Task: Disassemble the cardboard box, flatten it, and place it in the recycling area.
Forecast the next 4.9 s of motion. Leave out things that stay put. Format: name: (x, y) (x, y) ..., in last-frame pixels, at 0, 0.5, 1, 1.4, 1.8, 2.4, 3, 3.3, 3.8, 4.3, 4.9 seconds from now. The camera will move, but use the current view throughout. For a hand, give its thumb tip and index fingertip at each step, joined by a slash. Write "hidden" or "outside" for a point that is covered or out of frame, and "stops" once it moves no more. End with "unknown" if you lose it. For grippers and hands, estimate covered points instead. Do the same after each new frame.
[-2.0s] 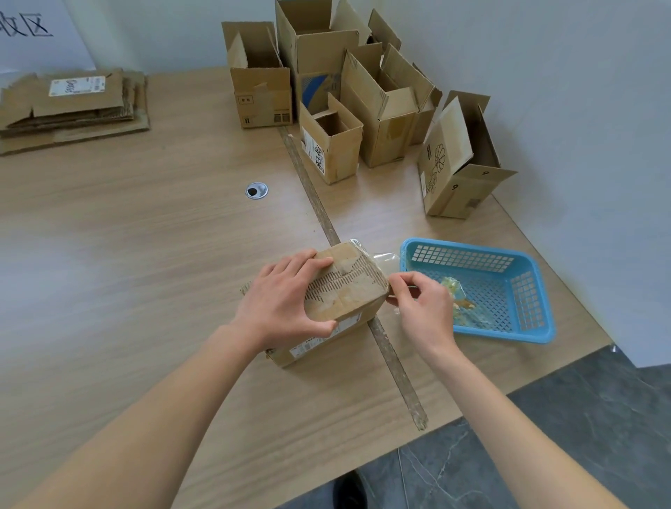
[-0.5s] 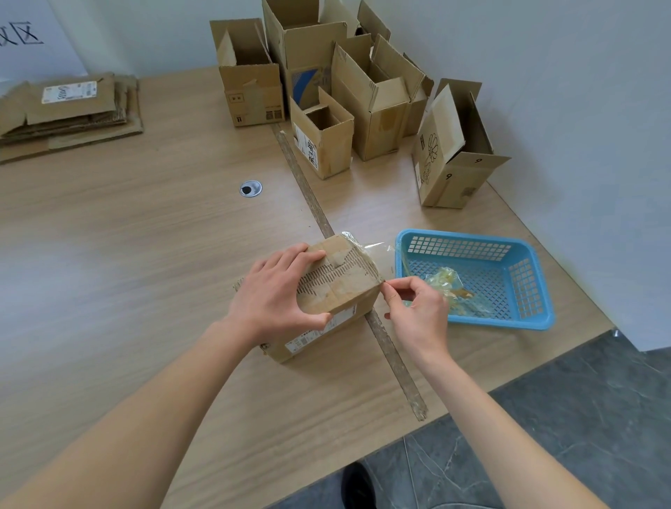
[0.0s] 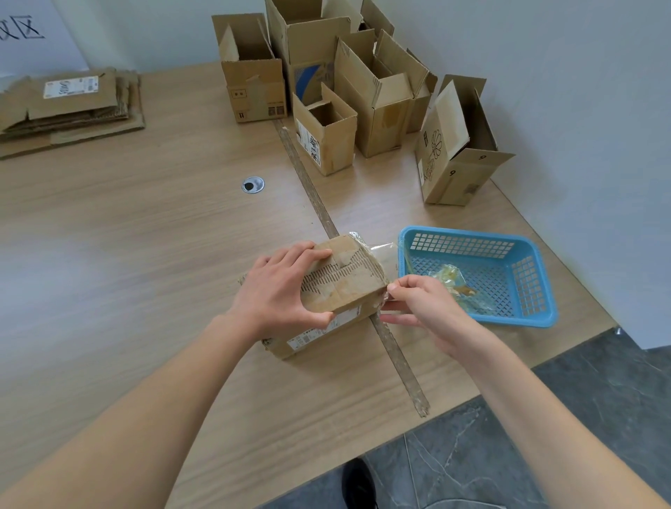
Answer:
medium cardboard box with white shipping label: (320, 296) (322, 296) (327, 296) (326, 293) (326, 293) (328, 296) (327, 296) (328, 295) (326, 297) (329, 307) (282, 217)
strip of clear packing tape: (377, 252) (373, 250) (386, 245) (368, 243) (399, 229) (410, 263) (415, 265) (416, 261) stops
left hand: (332, 317)/(328, 250) (332, 319)/(329, 253) (336, 326)/(337, 256) (334, 322)/(334, 253) (335, 322)/(334, 252) (337, 322)/(334, 256) (336, 323)/(334, 254) (336, 322)/(333, 254) (331, 289)/(333, 256) (314, 311)/(315, 256) (203, 239)/(180, 157)
right hand: (391, 290)/(386, 298) (385, 247)/(381, 240) (392, 217)/(390, 215) (355, 245)/(350, 233) (414, 202)/(414, 198) (426, 301)/(429, 281) (432, 302)/(434, 294) (442, 310)/(431, 294) (365, 312)/(354, 263) (370, 297)/(397, 310) (351, 156)/(345, 116)

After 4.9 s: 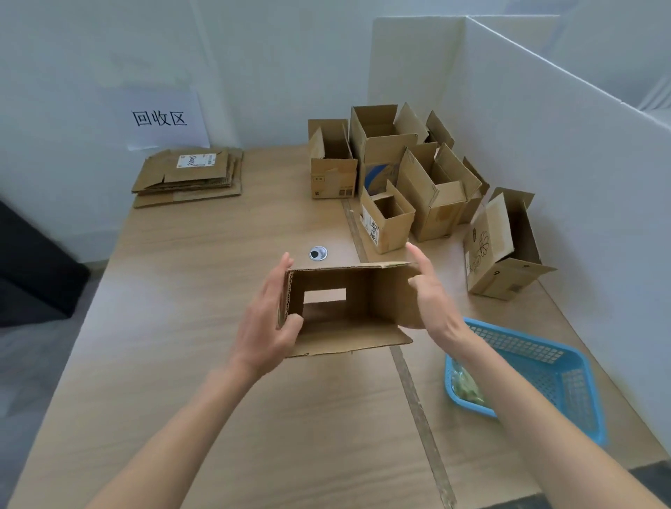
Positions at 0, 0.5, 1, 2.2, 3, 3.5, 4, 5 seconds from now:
medium cardboard box with white shipping label: (351, 309) (322, 368) (329, 338) (323, 315) (316, 337) (316, 357) (319, 356) (319, 353)
left hand: (292, 317)/(288, 257) (290, 382)/(285, 353) (310, 350)/(270, 293) (309, 328)/(260, 282) (257, 367)/(265, 340) (297, 389)/(274, 356) (306, 361)/(291, 331) (300, 355)/(290, 330)
right hand: (410, 268)/(409, 237) (366, 371)/(373, 339) (353, 336)/(380, 282) (351, 327)/(371, 268) (386, 369)/(348, 332) (333, 370)/(330, 344) (326, 356)/(326, 326) (326, 354)/(325, 323)

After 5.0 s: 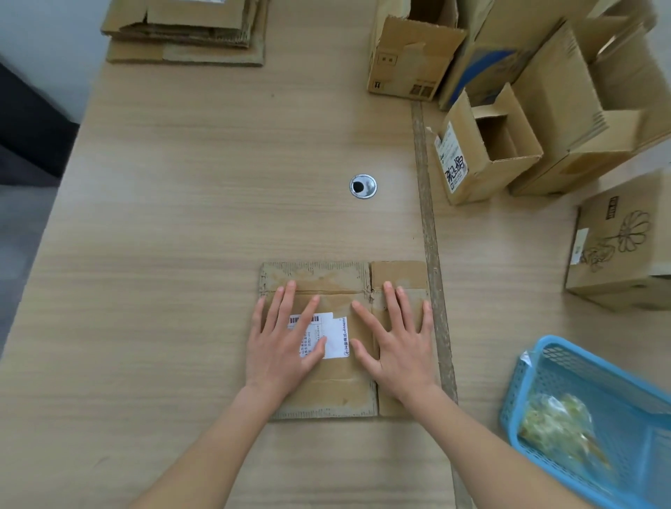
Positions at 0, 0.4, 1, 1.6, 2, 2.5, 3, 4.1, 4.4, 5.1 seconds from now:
medium cardboard box with white shipping label: (346, 338) (353, 355) (225, 320) outside outside outside outside outside (170, 1) (173, 4)
left hand: (320, 335)/(311, 296) (312, 379)/(277, 331) (146, 372)/(65, 288) unknown
right hand: (355, 340)/(360, 299) (386, 374)/(421, 333) (266, 347)/(302, 271) unknown

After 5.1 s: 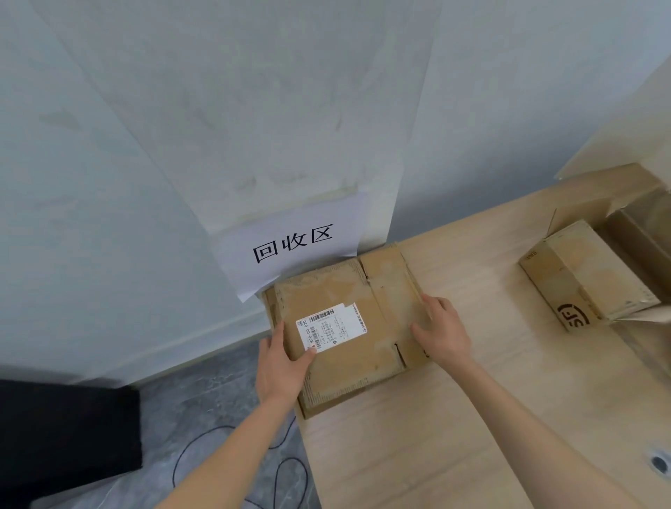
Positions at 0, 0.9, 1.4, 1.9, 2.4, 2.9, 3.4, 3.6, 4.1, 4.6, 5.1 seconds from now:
left hand: (316, 346)/(280, 318) outside unknown
right hand: (413, 324)/(424, 294) outside unknown

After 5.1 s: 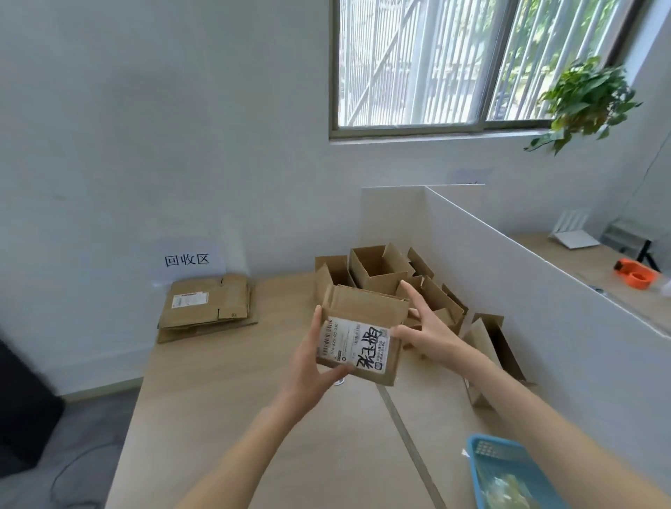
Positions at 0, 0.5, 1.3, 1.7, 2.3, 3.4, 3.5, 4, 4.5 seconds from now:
small cardboard box with handwritten label: (362, 335) (333, 381) (354, 503) (361, 494) (365, 496) (370, 505) (371, 505) (372, 506) outside
left hand: (353, 369)/(319, 305) (316, 425)/(300, 373) (345, 488)/(318, 471) (382, 507)/(359, 456) outside/(361, 466) outside/(364, 474) outside/(365, 475) outside/(369, 474) outside/(380, 472)
right hand: (381, 327)/(399, 282) (352, 380)/(362, 340) outside/(375, 482) (385, 502)/(388, 489) (404, 481)/(407, 478) outside outside (408, 504)/(398, 476) (400, 489)/(402, 489)

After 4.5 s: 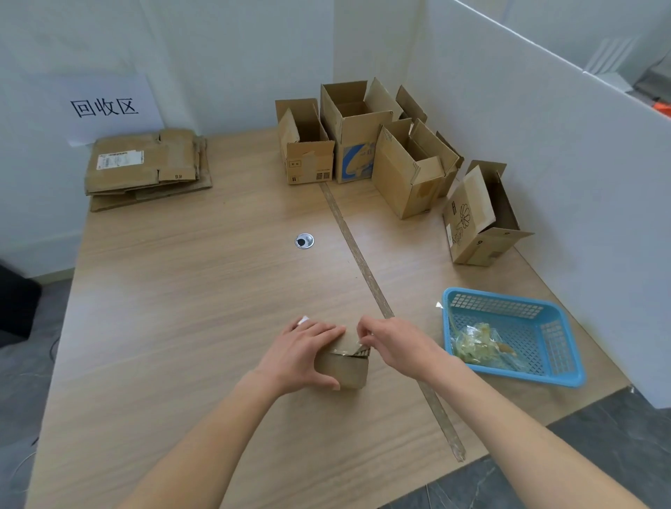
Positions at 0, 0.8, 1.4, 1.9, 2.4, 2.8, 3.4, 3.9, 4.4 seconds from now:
small cardboard box with handwritten label: (338, 357) (354, 321) (355, 321) (357, 318) (355, 319) (359, 321) (361, 321) (378, 321) (383, 367)
left hand: (341, 385)/(343, 323) (358, 350)/(340, 319) (349, 354)/(344, 316) (367, 360)/(345, 316) (354, 357)/(346, 313) (352, 354)/(349, 315) (351, 356)/(351, 318) (349, 374)/(353, 355) (382, 362)/(341, 315)
right hand: (364, 337)/(365, 337) (357, 348)/(357, 351) (358, 356)/(361, 352) (374, 335)/(357, 336) (364, 378)/(363, 327) (381, 360)/(377, 350) (377, 363)/(382, 352) (387, 349)/(393, 349) (370, 346)/(375, 346)

